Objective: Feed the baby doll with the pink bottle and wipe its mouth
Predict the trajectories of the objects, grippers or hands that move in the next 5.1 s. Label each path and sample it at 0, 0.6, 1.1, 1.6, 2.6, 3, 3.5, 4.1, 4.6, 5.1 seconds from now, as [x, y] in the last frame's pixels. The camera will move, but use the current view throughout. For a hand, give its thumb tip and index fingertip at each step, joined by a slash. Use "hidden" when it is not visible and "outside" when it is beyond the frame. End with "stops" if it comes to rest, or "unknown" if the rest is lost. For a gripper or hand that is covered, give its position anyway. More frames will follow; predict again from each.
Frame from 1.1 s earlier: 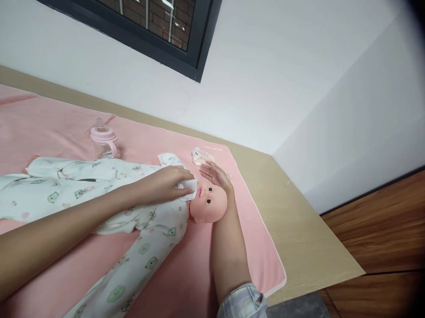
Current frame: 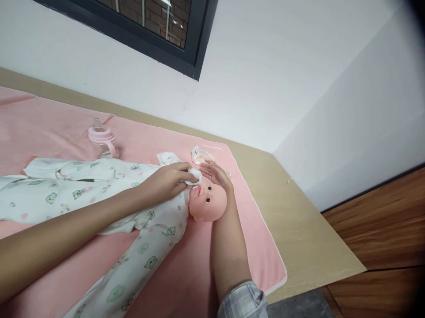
white folded wipe: [194, 177] [197, 183] [197, 182] [196, 181] [192, 185] [190, 181] [193, 179] [194, 177] [197, 183] [196, 180]
left hand: [184, 180]/[196, 186] [189, 182]/[197, 190] [189, 182]/[197, 190] [188, 181]/[196, 187] [191, 191]/[187, 196] [193, 187]/[188, 192] [193, 183]/[192, 189] [191, 180]/[195, 186] [187, 184]/[197, 192] [190, 183]/[196, 191]

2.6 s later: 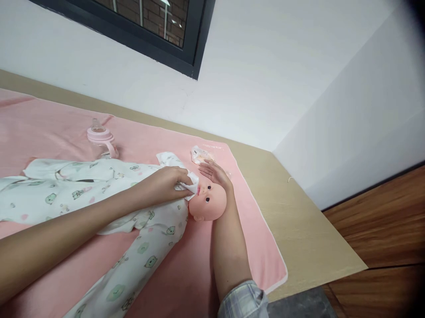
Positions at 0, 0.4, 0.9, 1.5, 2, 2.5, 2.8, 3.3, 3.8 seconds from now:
white folded wipe: [191, 185] [190, 181] [192, 178] [193, 176] [197, 182] [195, 180] [188, 171] [164, 157] [166, 155]
left hand: [190, 190]/[187, 196] [192, 187]/[188, 191] [192, 182]/[191, 189] [191, 179]/[194, 185] [186, 183]/[197, 191] [190, 182]/[196, 190] [188, 175]/[192, 177] [161, 154]/[167, 158] [158, 150]/[166, 153]
right hand: [209, 163]/[205, 161] [209, 163]/[205, 161] [208, 162]/[205, 161] [208, 163]/[205, 161] [209, 163]/[205, 161] [208, 162]/[205, 161] [210, 163]/[207, 161] [211, 157]/[201, 157] [159, 173]/[151, 170]

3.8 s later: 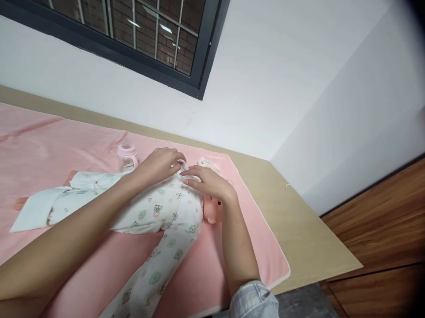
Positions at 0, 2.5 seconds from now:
pink baby bottle: [127, 155] [138, 144]
white folded wipe: [184, 166] [216, 168]
left hand: [179, 163]/[184, 164] [145, 147]/[139, 133]

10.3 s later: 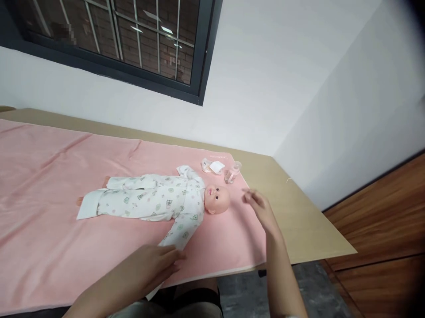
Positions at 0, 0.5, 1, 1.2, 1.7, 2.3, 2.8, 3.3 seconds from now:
pink baby bottle: [232, 174] [230, 172] [232, 171] [232, 162] [196, 166] [164, 154] [154, 164] [152, 164]
clear bottle cap: [237, 166] [235, 166] [239, 164] [239, 156] [205, 159] [235, 159] [226, 177] [227, 178]
left hand: [182, 264]/[185, 272] [192, 219]/[203, 219] [192, 201]/[198, 200] [196, 181]/[204, 180] [198, 174]/[197, 155] [166, 157]/[163, 146] [153, 164]/[153, 157] [154, 162]/[141, 149]
right hand: [248, 196]/[243, 193] [229, 169]/[239, 160] [233, 169]/[244, 160] [231, 160]/[244, 150] [194, 169]/[206, 150] [227, 163]/[237, 154] [224, 182]/[229, 171] [225, 177]/[231, 171]

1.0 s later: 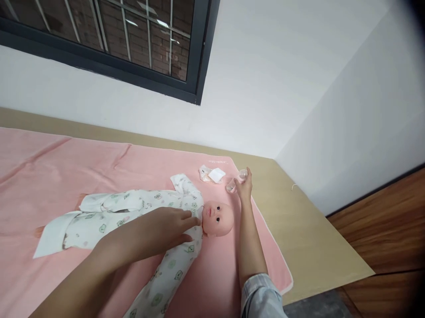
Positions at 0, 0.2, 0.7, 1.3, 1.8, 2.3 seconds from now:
pink baby bottle: [235, 182] [235, 174] [193, 186] [153, 167] [142, 177] [139, 176]
clear bottle cap: [242, 174] [244, 167] [203, 178] [240, 171] [228, 187] [228, 189]
left hand: [187, 234]/[196, 231] [192, 207]/[202, 204] [195, 195]/[194, 170] [155, 171]/[152, 156] [140, 177]/[140, 168] [141, 175]/[125, 158]
right hand: [236, 179]/[247, 168] [234, 172]/[250, 159] [190, 193]/[205, 164] [230, 175]/[241, 164] [225, 193]/[231, 179] [226, 187]/[232, 180]

